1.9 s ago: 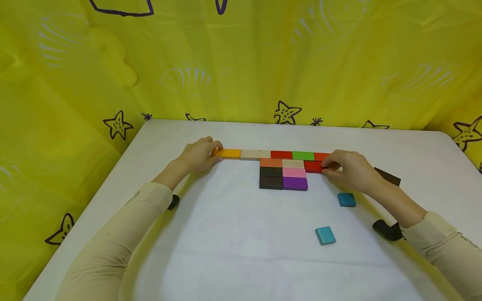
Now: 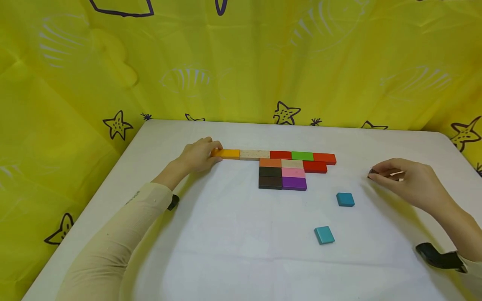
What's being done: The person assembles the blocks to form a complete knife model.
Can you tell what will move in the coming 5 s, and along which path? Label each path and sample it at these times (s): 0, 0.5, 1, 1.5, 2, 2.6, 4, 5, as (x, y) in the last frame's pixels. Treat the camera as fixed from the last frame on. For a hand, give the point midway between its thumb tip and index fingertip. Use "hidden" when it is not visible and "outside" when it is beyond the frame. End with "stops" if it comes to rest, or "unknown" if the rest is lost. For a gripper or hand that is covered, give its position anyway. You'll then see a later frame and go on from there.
dark brown rectangular block: (381, 176) (381, 176) (382, 177) (376, 179) (355, 174) (326, 177) (317, 175) (317, 176)
right hand: (377, 176) (393, 180) (396, 183) (389, 183) (370, 180) (337, 182) (327, 180) (350, 196)

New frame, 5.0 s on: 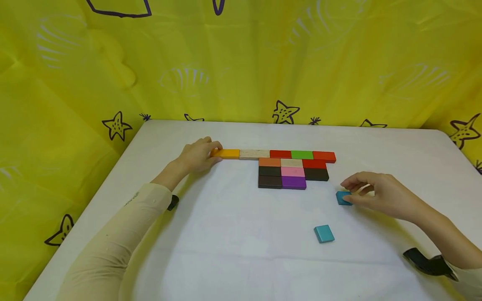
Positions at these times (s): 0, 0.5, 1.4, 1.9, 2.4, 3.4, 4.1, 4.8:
blue square block: (344, 198) (345, 198) (341, 176) (335, 170) (333, 169) (332, 167) stops
right hand: (349, 195) (352, 200) (349, 180) (342, 173) (340, 170) (339, 167) (339, 190) (329, 233)

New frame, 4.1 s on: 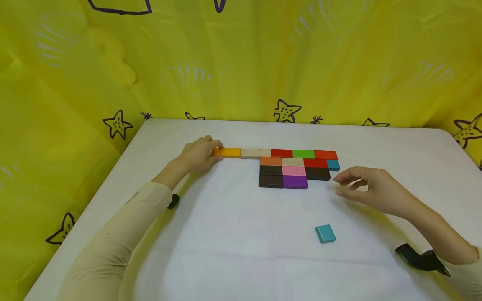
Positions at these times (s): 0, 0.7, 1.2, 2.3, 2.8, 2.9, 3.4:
light teal square block: (325, 233) (325, 233) (325, 233) (319, 190) (315, 187) stops
right hand: (341, 190) (330, 233) (329, 236) (324, 193) (320, 190) stops

